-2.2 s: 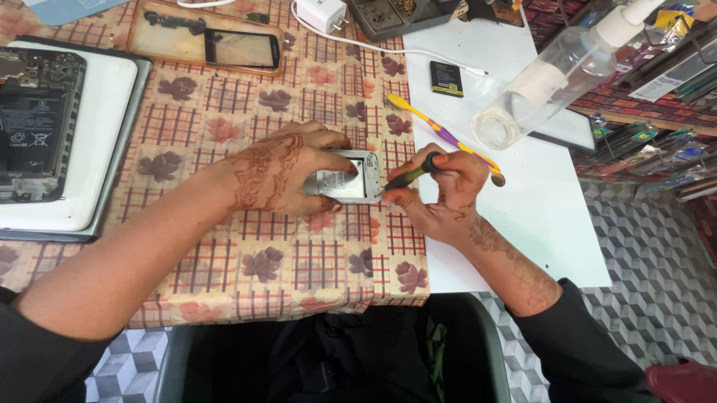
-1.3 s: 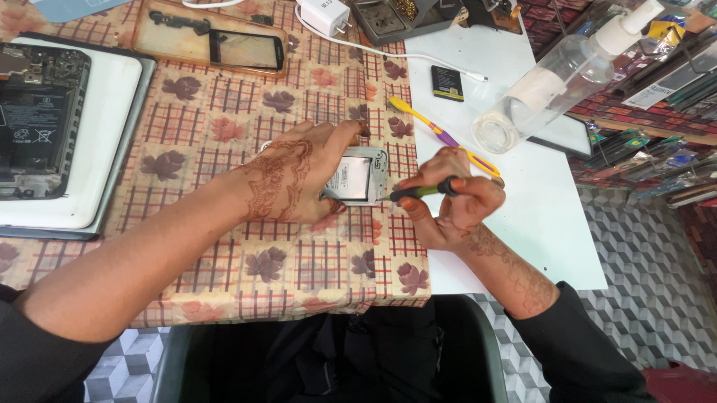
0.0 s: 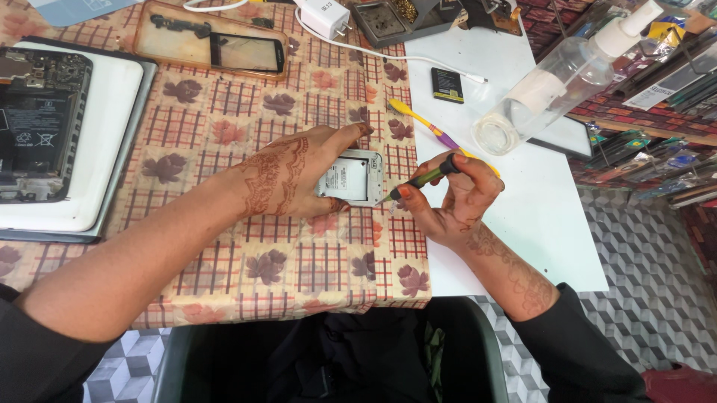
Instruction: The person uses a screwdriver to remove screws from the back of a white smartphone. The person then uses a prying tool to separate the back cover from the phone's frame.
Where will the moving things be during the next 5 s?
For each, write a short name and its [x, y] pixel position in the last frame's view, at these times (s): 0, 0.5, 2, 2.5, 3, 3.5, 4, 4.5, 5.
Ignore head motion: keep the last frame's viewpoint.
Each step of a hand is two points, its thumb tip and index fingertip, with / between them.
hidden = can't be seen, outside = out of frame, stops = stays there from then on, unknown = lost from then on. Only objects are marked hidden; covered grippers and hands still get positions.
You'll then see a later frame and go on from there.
black and green screwdriver: [420, 181] [417, 162] [370, 165] [373, 168] [430, 150] stops
left hand: [336, 208]/[358, 128] [330, 151]/[334, 108] [292, 138]/[302, 127] [293, 139]/[305, 129] [331, 201]/[333, 150] [334, 225]/[368, 181] stops
right hand: [406, 186]/[458, 159] [411, 172]/[454, 150] [384, 182]/[370, 161] [384, 181]/[371, 160] [448, 150]/[464, 129] [456, 132]/[472, 105] [451, 131]/[466, 103] stops

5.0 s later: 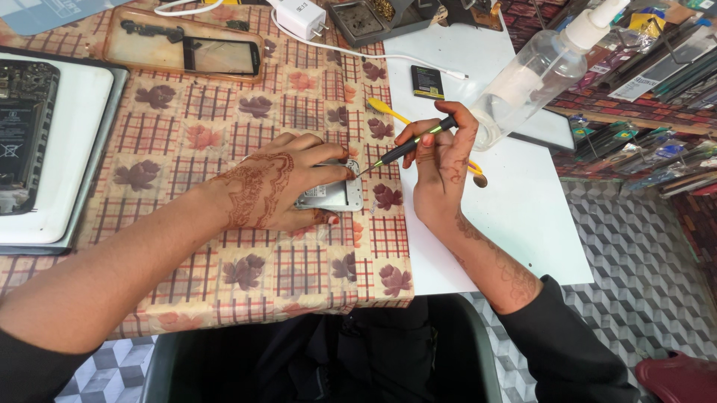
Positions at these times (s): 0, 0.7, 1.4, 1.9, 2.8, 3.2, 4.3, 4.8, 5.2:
black and green screwdriver: [410, 144] [387, 156] [379, 159] [389, 156] [390, 148] [388, 147] [387, 153] [396, 146] [399, 136]
right hand: [426, 132]/[441, 104] [377, 167]/[416, 130] [369, 169]/[398, 139] [368, 176]/[417, 136] [383, 161]/[416, 129] [384, 163]/[410, 127] [376, 166]/[414, 139] [388, 160]/[426, 125] [394, 149]/[433, 112]

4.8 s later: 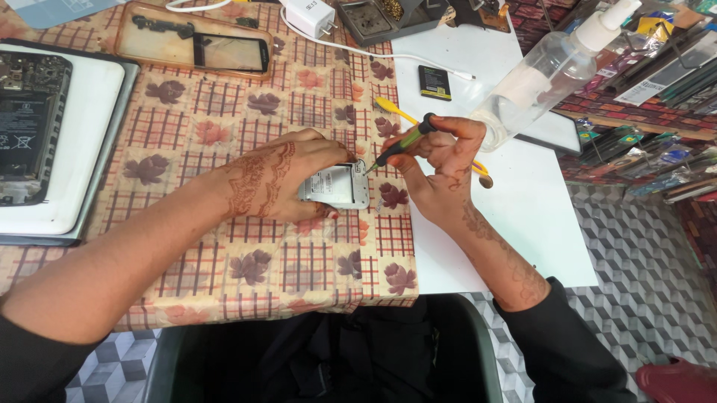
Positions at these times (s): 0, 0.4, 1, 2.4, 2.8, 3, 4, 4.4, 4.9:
white smartphone: [310, 182] [309, 182] [310, 182] [328, 189] [323, 188] [316, 183] [327, 187] stops
black and green screwdriver: [403, 143] [407, 134] [400, 153] [407, 141] [411, 141] [414, 144] [421, 145] [422, 152] [402, 177]
left hand: [325, 216]/[349, 163] [321, 214]/[347, 162] [305, 147]/[300, 126] [330, 206]/[350, 184] [302, 237]/[348, 184] [314, 237]/[341, 172] [334, 228]/[344, 167] stops
right hand: [395, 157]/[435, 123] [401, 146]/[441, 109] [393, 157]/[424, 108] [400, 148]/[443, 121] [404, 143]/[444, 108] [407, 143]/[444, 106] [415, 145]/[454, 107] [417, 156]/[451, 120] [399, 185]/[428, 144]

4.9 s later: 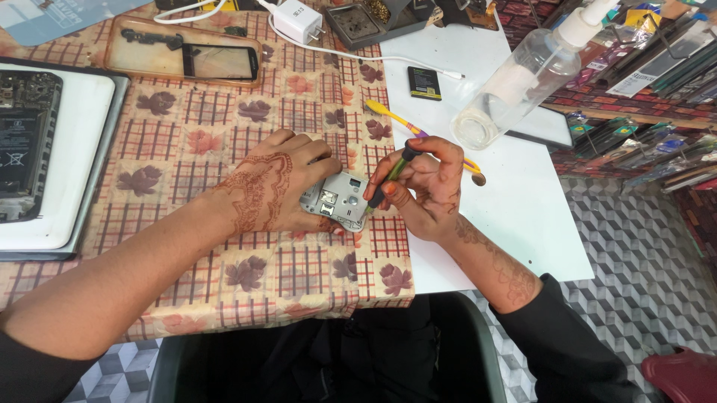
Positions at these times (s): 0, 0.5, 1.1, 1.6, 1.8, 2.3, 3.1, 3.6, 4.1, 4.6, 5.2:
white smartphone: [317, 191] [316, 189] [311, 185] [309, 183] [307, 183] stops
black and green screwdriver: [390, 179] [388, 197] [384, 176] [380, 170] [381, 171] [382, 165] [386, 162] [384, 156] [387, 159] stops
left hand: [327, 233]/[333, 170] [327, 232]/[330, 170] [327, 221]/[321, 166] [328, 220]/[321, 163] [327, 220]/[323, 160] [325, 216]/[321, 155] [330, 219]/[321, 155] [331, 220]/[318, 158] [331, 219]/[321, 157] [320, 212]/[337, 172] [327, 208]/[343, 188]
right hand: [387, 187]/[414, 146] [382, 210]/[396, 181] [383, 185]/[396, 147] [380, 187]/[396, 146] [379, 185]/[413, 140] [385, 181]/[397, 135] [376, 178]/[406, 125] [381, 173]/[418, 105] [384, 178]/[414, 116] [389, 172]/[419, 119] [388, 172]/[418, 119]

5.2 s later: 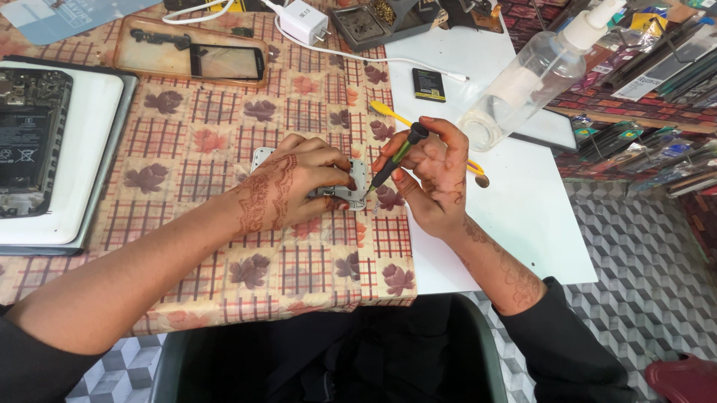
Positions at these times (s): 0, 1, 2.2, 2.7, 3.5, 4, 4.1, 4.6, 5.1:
white smartphone: [309, 179] [326, 189] stops
black and green screwdriver: [394, 161] [403, 146] [396, 156] [394, 155] [389, 158] [390, 156] [392, 160] [391, 151] [384, 155]
left hand: [331, 209]/[348, 189] [295, 153]/[307, 154] [244, 133]/[257, 123] [234, 145]/[247, 132] [247, 149]/[253, 131] [239, 127]/[252, 106] [245, 125]/[257, 98] [325, 183]/[320, 163] [330, 208]/[348, 186]
right hand: [393, 173]/[424, 121] [405, 156]/[444, 121] [396, 167]/[427, 123] [388, 173]/[423, 126] [385, 174]/[408, 126] [385, 175]/[415, 123] [384, 178]/[414, 134] [387, 167]/[425, 117] [386, 172]/[413, 128]

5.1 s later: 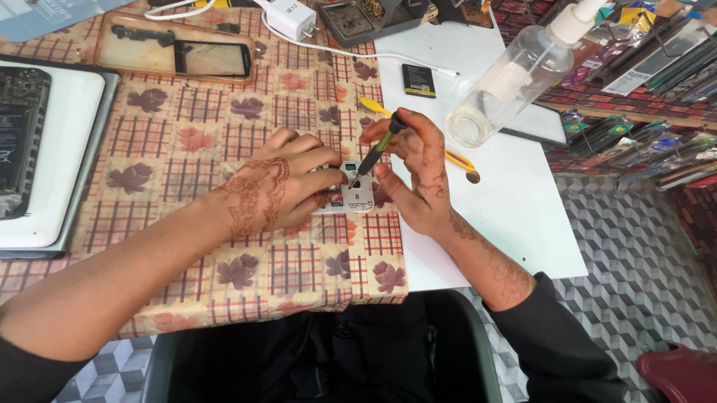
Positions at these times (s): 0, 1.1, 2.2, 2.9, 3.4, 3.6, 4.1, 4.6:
white smartphone: [316, 187] [313, 186] [322, 191] [322, 191] [322, 191] [322, 191] [322, 191] [328, 197]
black and green screwdriver: [375, 152] [394, 143] [387, 139] [374, 149] [383, 154] [384, 156] [388, 159] [394, 147]
left hand: [321, 206]/[339, 184] [336, 197]/[345, 186] [312, 211]/[345, 155] [232, 135]/[253, 108] [222, 140]/[229, 128] [222, 137]/[232, 125] [290, 159]/[283, 144] [313, 227]/[328, 167]
right hand: [377, 169]/[404, 124] [393, 155]/[425, 114] [386, 151]/[412, 103] [375, 164]/[386, 127] [380, 170]/[386, 130] [372, 172]/[384, 138] [378, 176]/[397, 138] [383, 159]/[430, 117]

